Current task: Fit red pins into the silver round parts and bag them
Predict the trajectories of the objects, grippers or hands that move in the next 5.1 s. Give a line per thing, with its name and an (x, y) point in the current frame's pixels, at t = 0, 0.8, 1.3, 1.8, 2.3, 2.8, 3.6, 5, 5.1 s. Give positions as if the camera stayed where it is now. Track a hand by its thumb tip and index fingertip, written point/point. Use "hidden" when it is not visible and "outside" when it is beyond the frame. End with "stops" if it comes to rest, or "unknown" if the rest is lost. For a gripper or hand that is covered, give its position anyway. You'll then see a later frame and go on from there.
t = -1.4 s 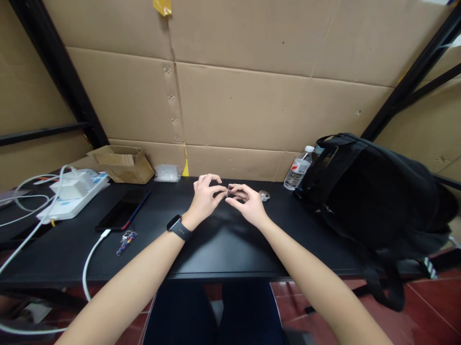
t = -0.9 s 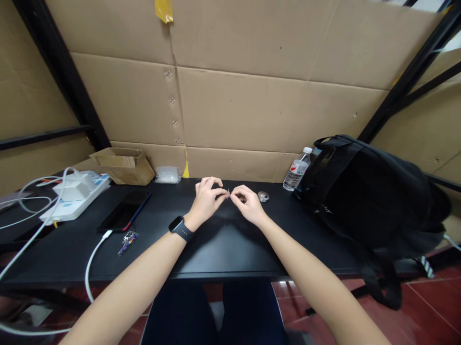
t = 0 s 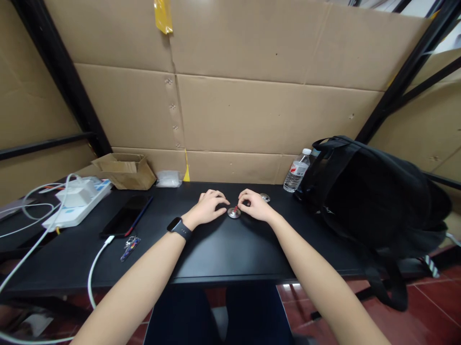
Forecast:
silver round disc: hidden (262, 197) (263, 198) (240, 192) (231, 195) (231, 197) (233, 199) (231, 213) (230, 214)
small red pin: hidden (212, 201) (216, 206) (225, 196) (228, 195) (229, 197) (232, 200) (230, 210) (229, 211)
left hand: (225, 209)/(230, 205) (210, 206)/(211, 206) (216, 205)/(214, 207) (226, 198)/(227, 196) (227, 196)/(228, 196) (228, 197)/(229, 197) (231, 199)/(231, 200) (228, 220)/(228, 212) (227, 222)/(226, 216)
right hand: (239, 205)/(240, 208) (262, 200)/(259, 195) (263, 201)/(262, 197) (240, 200)/(242, 190) (229, 204)/(235, 193) (229, 206)/(233, 197) (233, 200)/(234, 204) (235, 212)/(236, 215) (233, 215)/(235, 217)

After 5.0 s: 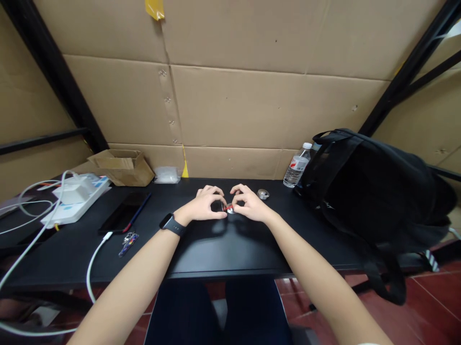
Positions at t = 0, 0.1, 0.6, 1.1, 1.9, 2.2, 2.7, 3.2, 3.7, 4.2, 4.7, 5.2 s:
silver round disc: (232, 208) (232, 208) (232, 208) (232, 208) (232, 208) (233, 209) (234, 211) (233, 199) (233, 195) (232, 197) hidden hidden
silver round disc: (230, 209) (229, 210) (228, 220) (228, 220) (228, 220) (229, 221) (229, 221) (227, 199) (229, 195) (229, 197) hidden hidden
small clear plastic bag: hidden hidden hidden (167, 176) (232, 192) (232, 189) (232, 189) (232, 189) (232, 189) (232, 189) (231, 194) (250, 213)
small red pin: hidden hidden hidden hidden hidden hidden (234, 206) (236, 198) (235, 195) (236, 191) stops
small red pin: (228, 206) (227, 207) (230, 219) (230, 219) (230, 219) (229, 218) (228, 217) (222, 198) (225, 194) (225, 196) hidden hidden
left hand: (226, 215)/(226, 208) (225, 218)/(224, 212) (184, 184)/(186, 178) (177, 186)/(176, 180) (223, 194)/(230, 182) (232, 218)/(232, 214) (229, 216)/(230, 219) (224, 199)/(225, 199) (228, 196)/(228, 195) (227, 196)/(228, 196) (230, 207)/(231, 201) (240, 223)/(247, 225)
right hand: (233, 208)/(234, 211) (231, 211)/(233, 213) (231, 210)/(232, 211) (232, 208)/(231, 203) (237, 208)/(234, 201) (236, 210)/(230, 202) (236, 209)/(232, 208) (235, 199)/(236, 200) (233, 195)/(234, 195) (232, 195)/(228, 189) (238, 189)/(239, 183) (240, 185)/(238, 186)

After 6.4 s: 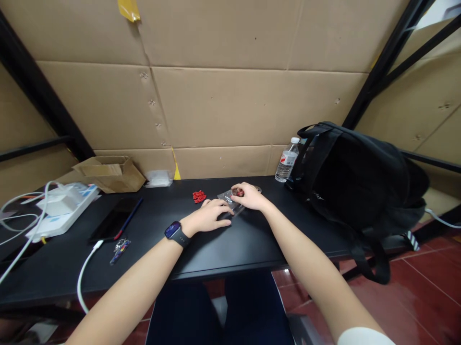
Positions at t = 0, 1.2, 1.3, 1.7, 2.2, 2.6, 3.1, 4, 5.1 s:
small red pin: (236, 192) (246, 199) (245, 199) (244, 200) (240, 200) hidden hidden hidden hidden
left hand: (231, 224)/(235, 216) (230, 218)/(235, 209) (230, 218)/(235, 209) (229, 218)/(235, 208) (229, 219)/(234, 209) (229, 219)/(235, 209) (228, 219)/(234, 213) (220, 193)/(221, 194) (215, 203)/(216, 208)
right hand: (232, 198)/(231, 190) (248, 207)/(242, 203) (247, 207)/(242, 202) (242, 209)/(239, 202) (239, 208)/(237, 202) (236, 203)/(235, 202) (231, 197)/(237, 193) (228, 203)/(228, 203) (234, 200)/(234, 204)

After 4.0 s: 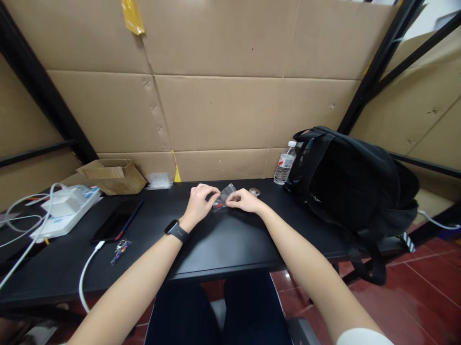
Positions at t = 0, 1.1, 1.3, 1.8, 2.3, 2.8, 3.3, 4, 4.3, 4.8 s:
small clear plastic bag: (224, 197) (222, 202) (222, 206) (220, 206) (220, 203) (189, 184) (187, 189) (184, 183) stops
left hand: (219, 194)/(219, 195) (214, 205)/(215, 209) (215, 209)/(213, 215) (213, 209)/(219, 205) (216, 208)/(220, 198) (186, 189)/(182, 181) (182, 190)/(180, 186) (190, 189)/(189, 184) (196, 195)/(198, 193) (196, 194)/(196, 196)
right hand: (227, 205)/(226, 205) (232, 202)/(233, 205) (232, 208)/(234, 210) (231, 209)/(220, 204) (226, 203)/(222, 203) (227, 199)/(226, 187) (227, 201)/(226, 190) (241, 190)/(238, 186) (250, 197)/(247, 188) (253, 196)/(249, 188)

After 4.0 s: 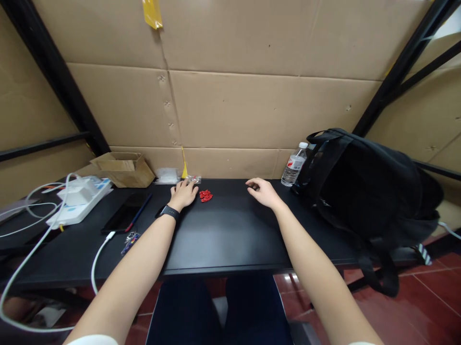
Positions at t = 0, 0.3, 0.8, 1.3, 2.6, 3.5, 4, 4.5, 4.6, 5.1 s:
silver round disc: hidden (259, 192) (259, 192) (259, 194) (226, 194) (227, 192) (229, 196) (229, 201) (229, 203) (233, 208)
small red pin: hidden hidden (204, 193) (217, 190) (223, 194) (227, 192) (230, 196) (233, 200) (233, 201) (233, 207)
left hand: (197, 186)/(196, 181) (203, 192)/(206, 190) (203, 192)/(203, 193) (216, 192)/(214, 194) (223, 194)/(225, 197) (224, 193)/(226, 193) (225, 194)/(227, 194) (230, 204)/(232, 197) (221, 196)/(224, 190) (205, 197)/(205, 199)
right hand: (249, 190)/(246, 186) (257, 197)/(254, 188) (260, 197)/(256, 188) (259, 198)/(257, 189) (224, 202)/(229, 190) (227, 200)/(230, 193) (229, 195)/(231, 198) (235, 199)/(235, 201) (237, 200)/(237, 202) (247, 195)/(246, 195)

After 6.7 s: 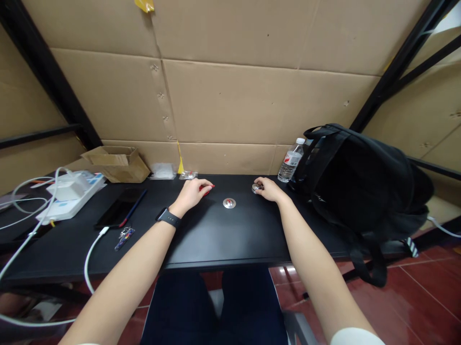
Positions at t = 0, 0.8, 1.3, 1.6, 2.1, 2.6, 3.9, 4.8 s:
silver round disc: (229, 203) (229, 203) (229, 203) (229, 203) (229, 203) (229, 203) (231, 204) (226, 194)
silver round disc: (256, 188) (256, 188) (250, 182) (223, 183) (221, 186) (223, 189) (240, 197) (231, 190)
small red pin: (229, 202) (229, 202) (229, 202) (229, 202) (229, 202) (229, 202) (228, 203) (224, 193)
small red pin: (212, 186) (216, 187) (216, 187) (220, 186) (220, 186) (224, 189) (243, 195) (234, 189)
left hand: (211, 187)/(213, 188) (215, 188)/(216, 187) (216, 187)/(217, 189) (219, 188)/(220, 189) (219, 187)/(220, 187) (222, 190)/(223, 191) (230, 205)/(235, 204) (222, 193)/(224, 195)
right hand: (257, 192)/(254, 183) (255, 191)/(253, 187) (249, 189)/(248, 180) (224, 191)/(225, 181) (221, 195)/(224, 185) (226, 192)/(227, 189) (244, 191)/(244, 194) (235, 191)/(234, 192)

